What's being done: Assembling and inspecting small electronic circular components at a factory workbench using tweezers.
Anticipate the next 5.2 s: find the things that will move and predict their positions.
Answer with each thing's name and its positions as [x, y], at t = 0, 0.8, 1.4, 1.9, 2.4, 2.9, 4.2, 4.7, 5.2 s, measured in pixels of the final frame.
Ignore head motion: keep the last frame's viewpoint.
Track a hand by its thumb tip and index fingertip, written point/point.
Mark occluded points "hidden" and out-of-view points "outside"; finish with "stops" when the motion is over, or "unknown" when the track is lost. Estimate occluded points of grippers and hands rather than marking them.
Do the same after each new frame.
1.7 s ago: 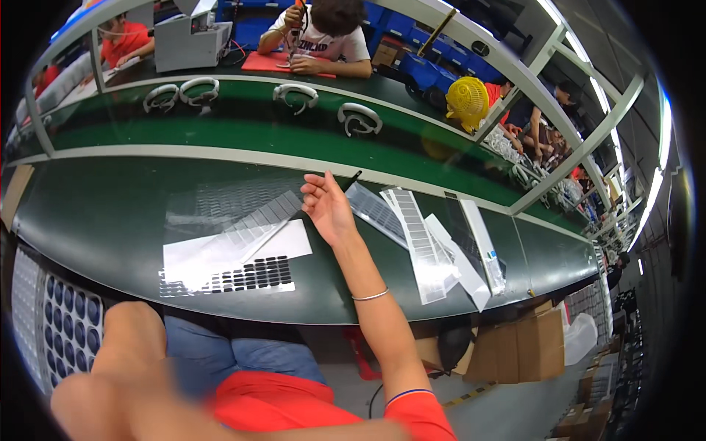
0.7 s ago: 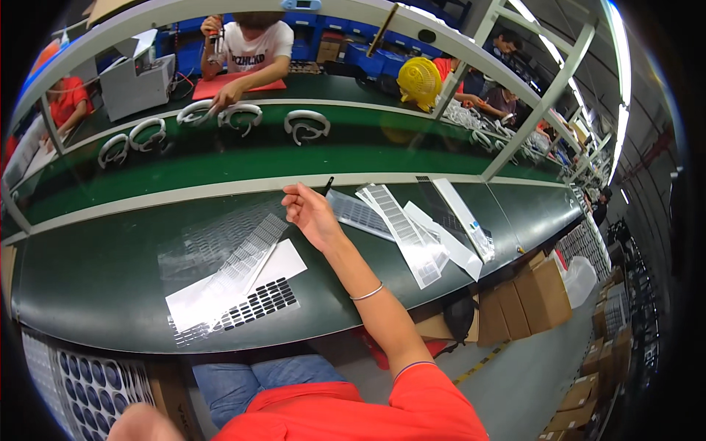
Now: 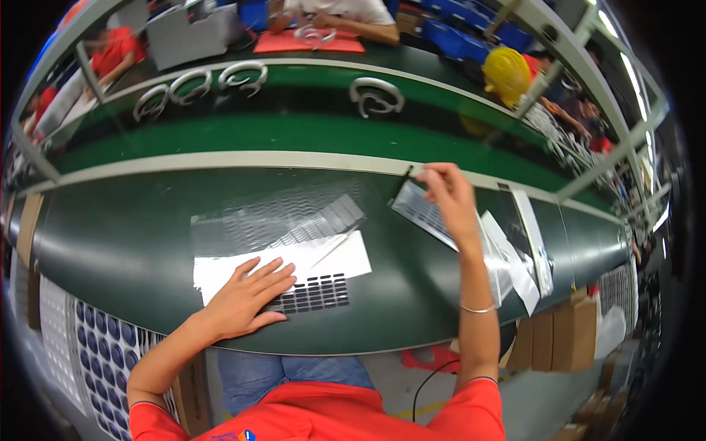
white tray of blue earcup shells: [108, 369] [108, 369] [108, 369] [108, 369] [109, 415] [108, 384] [107, 382] [98, 389] [95, 390]
blue earcup shell with gold logo: hidden [126, 339] [126, 339] [126, 339] [126, 339] [137, 329] [145, 338] [133, 354] [127, 352]
blue earcup shell with gold logo: hidden [111, 333] [111, 333] [111, 333] [111, 333] [119, 323] [127, 329] [114, 344] [108, 345]
left hand: [283, 320]/[293, 279] [261, 340]/[259, 323] [151, 404]/[151, 403] outside outside outside outside outside outside
right hand: [429, 173]/[423, 170] [399, 178]/[413, 186] [325, 258]/[321, 248] [195, 376]/[187, 371] [124, 350]/[122, 340] [119, 315]/[119, 305] [118, 313]/[125, 311] [101, 329]/[105, 327] [95, 331]/[96, 326]

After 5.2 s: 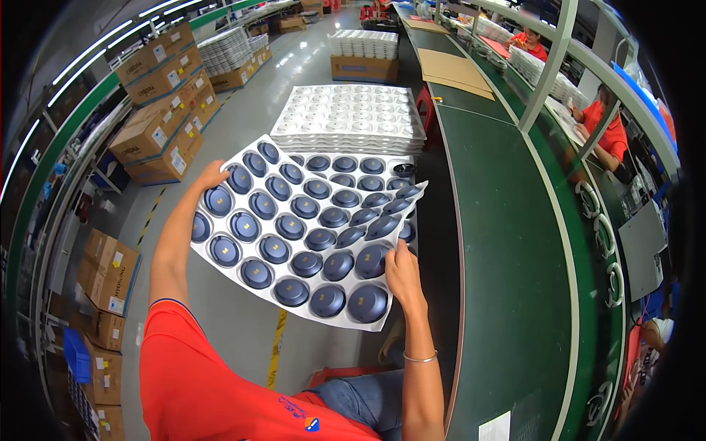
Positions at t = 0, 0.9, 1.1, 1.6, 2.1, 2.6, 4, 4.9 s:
white tray of blue earcup shells: [303, 232] [306, 229] [313, 227] [330, 241] [319, 258] [330, 257] [265, 304] [265, 304]
blue earcup shell with gold logo: [367, 303] [374, 281] [383, 289] [349, 364] [271, 346] [272, 331] [239, 313] [239, 313]
blue earcup shell with gold logo: [373, 260] [376, 231] [393, 238] [395, 331] [313, 350] [315, 335] [269, 320] [269, 320]
white backing paper: [495, 429] [495, 429] [495, 429] [495, 429] [495, 429] [495, 429] [495, 429] [286, 394]
left hand: [228, 174]/[229, 167] [217, 143]/[219, 136] [222, 135]/[225, 128] [271, 118]/[281, 113] [309, 118]/[321, 111] [324, 111]/[332, 106] [236, 404]/[250, 412] [243, 406]/[265, 414]
right hand: [395, 250]/[398, 242] [408, 255]/[410, 246] [407, 277]/[412, 266] [354, 365]/[366, 350] [283, 368]/[296, 363] [272, 355]/[286, 352] outside outside

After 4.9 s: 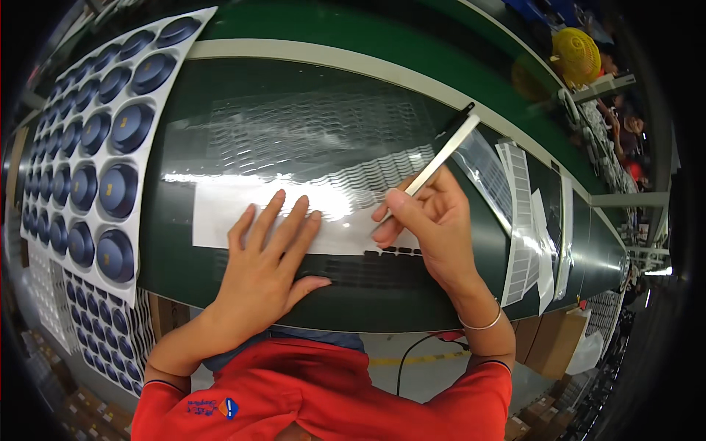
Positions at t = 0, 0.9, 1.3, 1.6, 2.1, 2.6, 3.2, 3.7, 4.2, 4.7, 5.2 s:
metal tweezers: [428, 172] [385, 184] [375, 174] [377, 183] [372, 189] [372, 187] [364, 188] [357, 181] [382, 176] [387, 170] [386, 183]
blue earcup shell with gold logo: [115, 255] [115, 255] [115, 255] [115, 255] [115, 255] [115, 255] [115, 255] [115, 255] [115, 255] [115, 259] [99, 255]
white backing paper: [303, 218] [261, 224] [263, 221] [261, 221] [323, 240] stops
clear sheet of curved adhesive strips: [364, 182] [347, 197] [362, 190] [359, 199] [377, 194] stops
left hand: [319, 283]/[315, 217] [291, 292]/[268, 224] [296, 293]/[279, 238] [294, 287]/[288, 248] [291, 288]/[286, 252] [293, 284]/[286, 249] [291, 288]/[285, 256] [291, 282]/[284, 249] [197, 292]/[178, 247] [116, 288]/[99, 242] [105, 286]/[82, 227]
right hand: [397, 192]/[403, 188] [353, 182]/[349, 180] [327, 193]/[333, 183] [325, 197]/[335, 188] [322, 201]/[332, 194] [321, 203]/[332, 194] [310, 215]/[317, 209] [309, 209]/[312, 204] [335, 192]/[341, 194] [359, 167]/[368, 174] [339, 185]/[349, 194]

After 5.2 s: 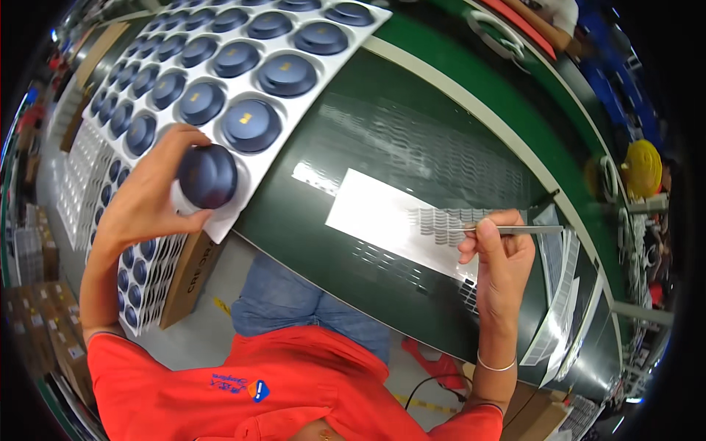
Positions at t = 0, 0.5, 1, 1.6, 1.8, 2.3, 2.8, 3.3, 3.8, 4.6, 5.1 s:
metal tweezers: [510, 229] [517, 256] [495, 258] [488, 254] [485, 254] [485, 267] [456, 301] [457, 303] [507, 244] [479, 211] [473, 265]
blue earcup shell with gold logo: [207, 176] [425, 229] [420, 220] [424, 220] [425, 220] [422, 219] [419, 220] [419, 219] [388, 222] [397, 278] [380, 323]
clear sheet of curved adhesive strips: [458, 225] [458, 225] [458, 225] [458, 225] [458, 225] [458, 225] [458, 225] [458, 225] [458, 225] [443, 227] [467, 217]
small curved adhesive strip: hidden [444, 245] [418, 253] [414, 249] [415, 250] [412, 248] [408, 247] [408, 246] [367, 242] [379, 289] [370, 312]
left hand: [206, 211]/[211, 141] [418, 249]/[422, 177] [424, 244]/[408, 174] [411, 241]/[407, 176] [411, 240]/[406, 177] [410, 242]/[405, 176] [411, 240]/[400, 176] [412, 239]/[400, 174] [389, 256]/[382, 180] [393, 301]/[412, 238] [377, 342]/[396, 290]
right hand: [487, 219]/[485, 226] [495, 245]/[502, 246] [469, 248]/[479, 249] [466, 241]/[472, 248] [465, 240]/[471, 248] [452, 263]/[471, 251] [418, 294]/[444, 282] [418, 298]/[443, 285] [494, 247]/[502, 237] [453, 223]/[461, 211] [439, 278]/[451, 264]

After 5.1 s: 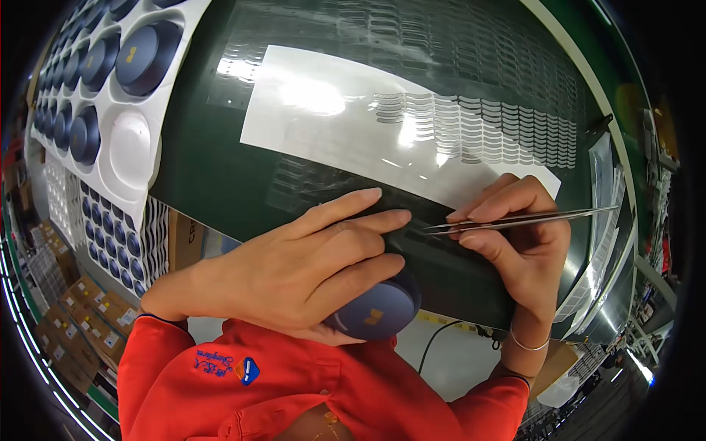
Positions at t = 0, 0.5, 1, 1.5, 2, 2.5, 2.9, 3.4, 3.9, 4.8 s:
metal tweezers: [518, 222] [513, 228] [522, 225] [595, 309] [567, 298] [558, 300] [557, 305] [552, 318] [518, 365] [622, 390]
blue earcup shell with gold logo: [373, 303] [378, 305] [379, 299] [374, 125] [371, 288] [368, 299] [367, 305] [367, 302] [368, 298] [195, 252]
small curved adhesive strip: [355, 296] [348, 320] [353, 313] hidden hidden hidden hidden hidden hidden hidden
left hand: [370, 329]/[394, 258] [371, 320]/[404, 260] [366, 319]/[406, 255] [117, 202]/[431, 100] [402, 376]/[419, 120] [403, 373]/[336, 115] [398, 376]/[326, 125] unknown
right hand: [464, 237]/[484, 215] [453, 245]/[471, 227] [468, 242]/[493, 224] [549, 291]/[594, 269] [504, 276]/[554, 261] [520, 277]/[548, 257] [485, 274]/[538, 262] [465, 275]/[529, 267] [421, 319]/[497, 323] outside/[595, 412]

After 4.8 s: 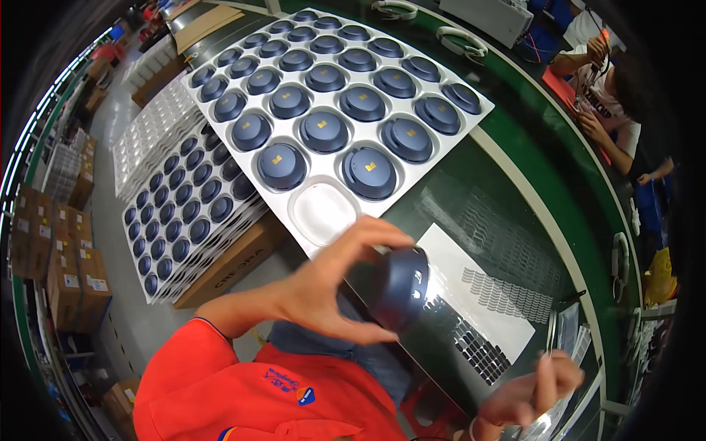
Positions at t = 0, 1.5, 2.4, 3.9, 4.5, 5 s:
metal tweezers: [550, 342] hidden [529, 313] [522, 301] [529, 349] [522, 339]
blue earcup shell with gold logo: [399, 290] [329, 212] stops
blue earcup shell with gold logo: [370, 173] [382, 174] [405, 199] [457, 346] [484, 302] [487, 293]
small curved adhesive strip: hidden hidden hidden [476, 297] [484, 332] [476, 316]
left hand: [382, 330]/[408, 240] [369, 186]/[383, 149] [381, 231]/[412, 161] [435, 360]/[472, 319] [475, 330]/[492, 268] [478, 312]/[486, 257]

